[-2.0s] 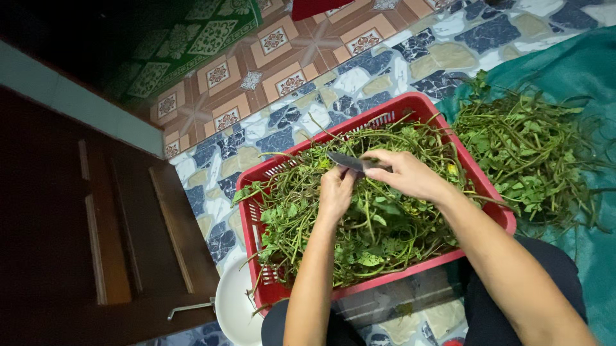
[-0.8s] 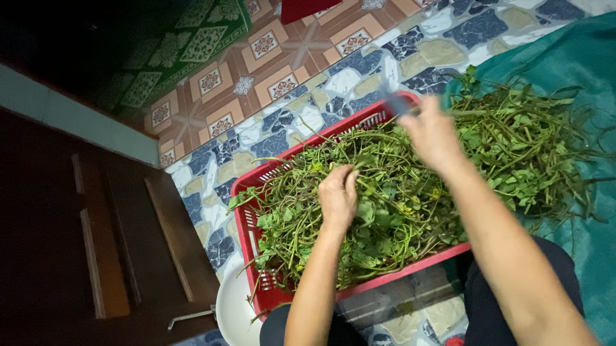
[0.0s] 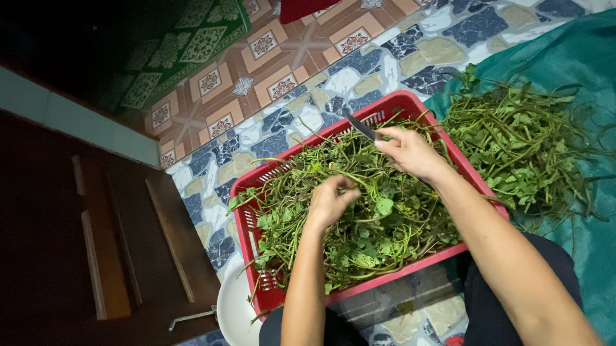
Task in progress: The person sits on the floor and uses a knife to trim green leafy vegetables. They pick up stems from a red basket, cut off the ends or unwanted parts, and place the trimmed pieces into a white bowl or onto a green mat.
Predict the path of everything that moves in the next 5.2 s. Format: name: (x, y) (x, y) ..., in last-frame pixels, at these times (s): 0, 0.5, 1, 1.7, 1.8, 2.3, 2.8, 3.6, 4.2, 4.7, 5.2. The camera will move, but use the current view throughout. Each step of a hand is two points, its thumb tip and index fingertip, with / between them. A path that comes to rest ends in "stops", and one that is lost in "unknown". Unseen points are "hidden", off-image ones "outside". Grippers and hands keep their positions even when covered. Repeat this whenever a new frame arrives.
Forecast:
black-handled knife: (377, 138) (375, 159) (373, 148) (437, 103) (426, 104) (397, 153) (383, 146) (429, 134) (424, 119) (358, 154) (354, 162)
short leafy green stem: hidden hidden hidden (393, 206) (388, 202) (343, 150) (369, 159) (397, 138) hidden hidden hidden
long curved leafy stem: hidden hidden hidden hidden hidden hidden hidden (368, 138) (361, 137) (380, 140) (360, 156)
left hand: (360, 193)/(353, 185) (340, 172)/(338, 167) (343, 180)/(349, 179) (403, 219)/(386, 201) (392, 208)/(386, 206) (337, 155)/(349, 147) (376, 164)/(375, 159) (372, 160)/(369, 147) (331, 144)/(329, 140) (334, 160)/(340, 152) (334, 173)/(345, 172)
right hand: (376, 147)/(371, 139) (370, 160)/(356, 146) (374, 156)/(370, 139) (430, 108)/(475, 67) (422, 113)/(451, 74) (390, 143)/(377, 119) (367, 155)/(383, 154) (418, 110)/(418, 106) (418, 106)/(403, 103) (362, 155)/(367, 137) (357, 166)/(354, 156)

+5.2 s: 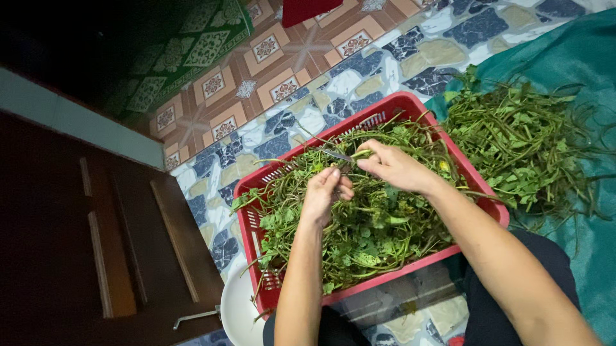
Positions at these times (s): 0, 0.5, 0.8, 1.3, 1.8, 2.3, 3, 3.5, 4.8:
black-handled knife: (356, 161) (393, 122) (418, 123) (383, 154) (393, 145) (390, 142) (438, 116) (414, 117) (407, 128)
long curved leafy stem: (362, 155) (373, 160) (349, 158) (367, 149) (374, 147) (389, 122) (449, 95) hidden hidden
left hand: (337, 172)/(347, 171) (361, 174)/(373, 180) (338, 165)/(349, 164) (366, 183)/(375, 180) (364, 183)/(368, 180) (360, 176)/(361, 172) (340, 189)/(343, 173) (383, 157)/(372, 129) (369, 247)/(362, 208)
right hand: (359, 164)/(356, 155) (389, 118)/(401, 113) (404, 123)/(406, 101) (378, 142)/(368, 149) (393, 132)/(383, 140) (389, 134)/(384, 141) (445, 94)/(427, 104) (415, 107)/(404, 103) (400, 129)/(398, 115)

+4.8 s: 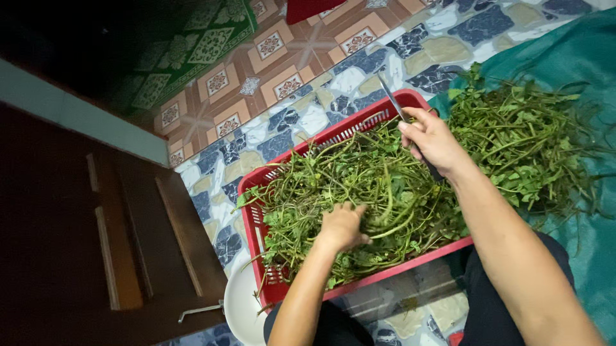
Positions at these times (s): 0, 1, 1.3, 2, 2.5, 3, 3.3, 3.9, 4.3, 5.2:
black-handled knife: (408, 125) (377, 136) (360, 160) (340, 172) (326, 200) (335, 183) (334, 182) (340, 182) (342, 165) (349, 187)
long thick pale green stem: (388, 187) (322, 144) (347, 133) (318, 152) (301, 180) (324, 182) (330, 175) (335, 174) (344, 176) (338, 173)
left hand: (371, 244)/(363, 206) (323, 174)/(330, 164) (345, 190)/(349, 179) (338, 186)/(341, 172) (296, 177)/(304, 169) (326, 184)/(322, 171) (334, 183)/(330, 176) (340, 186)/(337, 185) (347, 187)/(344, 186) (336, 190)/(337, 184)
right hand: (401, 127)/(399, 112) (380, 146)/(373, 120) (362, 169)/(358, 123) (348, 181)/(334, 160) (336, 205)/(320, 190) (341, 192)/(334, 162) (336, 188)/(326, 160) (347, 184)/(342, 148) (350, 174)/(339, 152) (346, 195)/(336, 149)

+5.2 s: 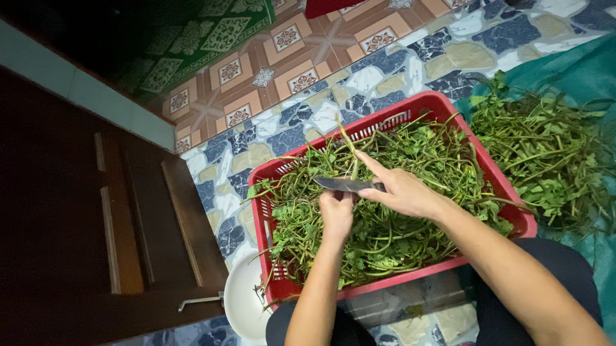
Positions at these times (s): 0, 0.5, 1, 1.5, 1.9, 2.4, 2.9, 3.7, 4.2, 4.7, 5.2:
black-handled knife: (368, 186) (392, 136) (374, 147) (362, 184) (366, 169) (361, 182) (375, 146) (378, 172) (378, 173) (396, 137) (396, 127)
long thick pale green stem: (354, 171) (361, 168) (370, 170) (351, 173) (355, 173) (351, 173) (350, 169) (328, 169) (344, 162) (358, 169) (375, 175)
left hand: (351, 188)/(352, 182) (356, 188)/(353, 184) (361, 190)/(359, 188) (350, 187)/(349, 182) (355, 186)/(351, 184) (349, 187)/(344, 184) (346, 182)/(345, 180) (326, 177)/(325, 177) (343, 181)/(340, 181) (351, 188)/(349, 186) (360, 194)/(361, 188)
right hand: (364, 194)/(357, 147) (390, 146)/(385, 121) (378, 156)/(371, 134) (361, 195)/(356, 146) (367, 179)/(358, 150) (359, 188)/(358, 146) (382, 158)/(377, 131) (376, 181)/(369, 153) (370, 182)/(362, 146) (395, 137)/(394, 113) (401, 136)/(397, 117)

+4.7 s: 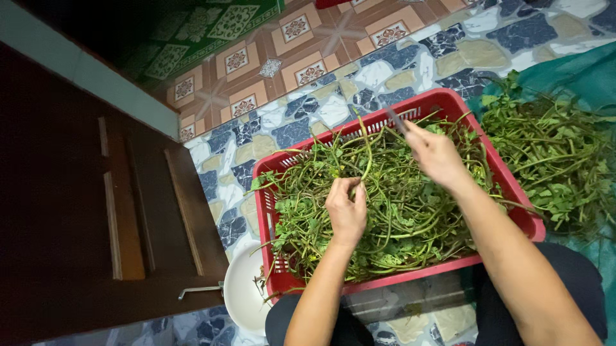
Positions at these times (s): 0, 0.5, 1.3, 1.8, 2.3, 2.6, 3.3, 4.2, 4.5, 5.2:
black-handled knife: (408, 134) (409, 124) (370, 177) (382, 166) (387, 162) (390, 160) (403, 159) (412, 137) (402, 146) (455, 104)
long thick pale green stem: (368, 165) (386, 171) (347, 181) (357, 172) (396, 146) (435, 150) (403, 141) (470, 123) (432, 125) (581, 181)
left hand: (360, 184)/(358, 182) (369, 190)/(371, 185) (343, 175)/(350, 177) (352, 174)/(359, 176) (363, 183)/(368, 179) (363, 181)/(371, 176) (378, 179)/(383, 165) (377, 163)/(385, 166) (397, 150)/(396, 143) (379, 167)/(377, 160)
right hand: (407, 134)/(408, 109) (414, 133)/(410, 113) (365, 186)/(355, 153) (382, 171)/(379, 136) (389, 166)/(388, 138) (393, 164)/(397, 152) (408, 165)/(405, 122) (411, 142)/(405, 136) (399, 143)/(392, 151) (452, 109)/(487, 76)

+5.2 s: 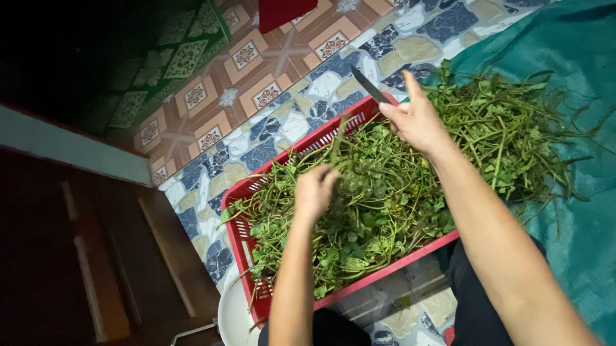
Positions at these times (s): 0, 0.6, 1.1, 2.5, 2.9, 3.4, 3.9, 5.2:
black-handled knife: (387, 104) (338, 176) (339, 170) (368, 140) (410, 93) (382, 137) (371, 128) (332, 177)
thin green vine stem: (335, 149) (324, 182) (325, 172) (354, 140) hidden hidden hidden hidden
brownish green stem: hidden hidden hidden hidden (379, 180) (323, 141) (350, 145) (345, 189)
left hand: (336, 173)/(333, 168) (335, 187)/(335, 180) (313, 188)/(320, 187) (342, 175)/(350, 174) (381, 173)/(380, 170) (322, 134)/(326, 131) (344, 164)/(355, 162) (318, 177)/(317, 170)
right hand: (384, 109)/(409, 72) (342, 178)/(329, 142) (338, 173)/(330, 162) (360, 137)/(357, 143) (405, 99)/(445, 55) (370, 128)/(357, 111) (367, 124)/(354, 109) (330, 179)/(327, 150)

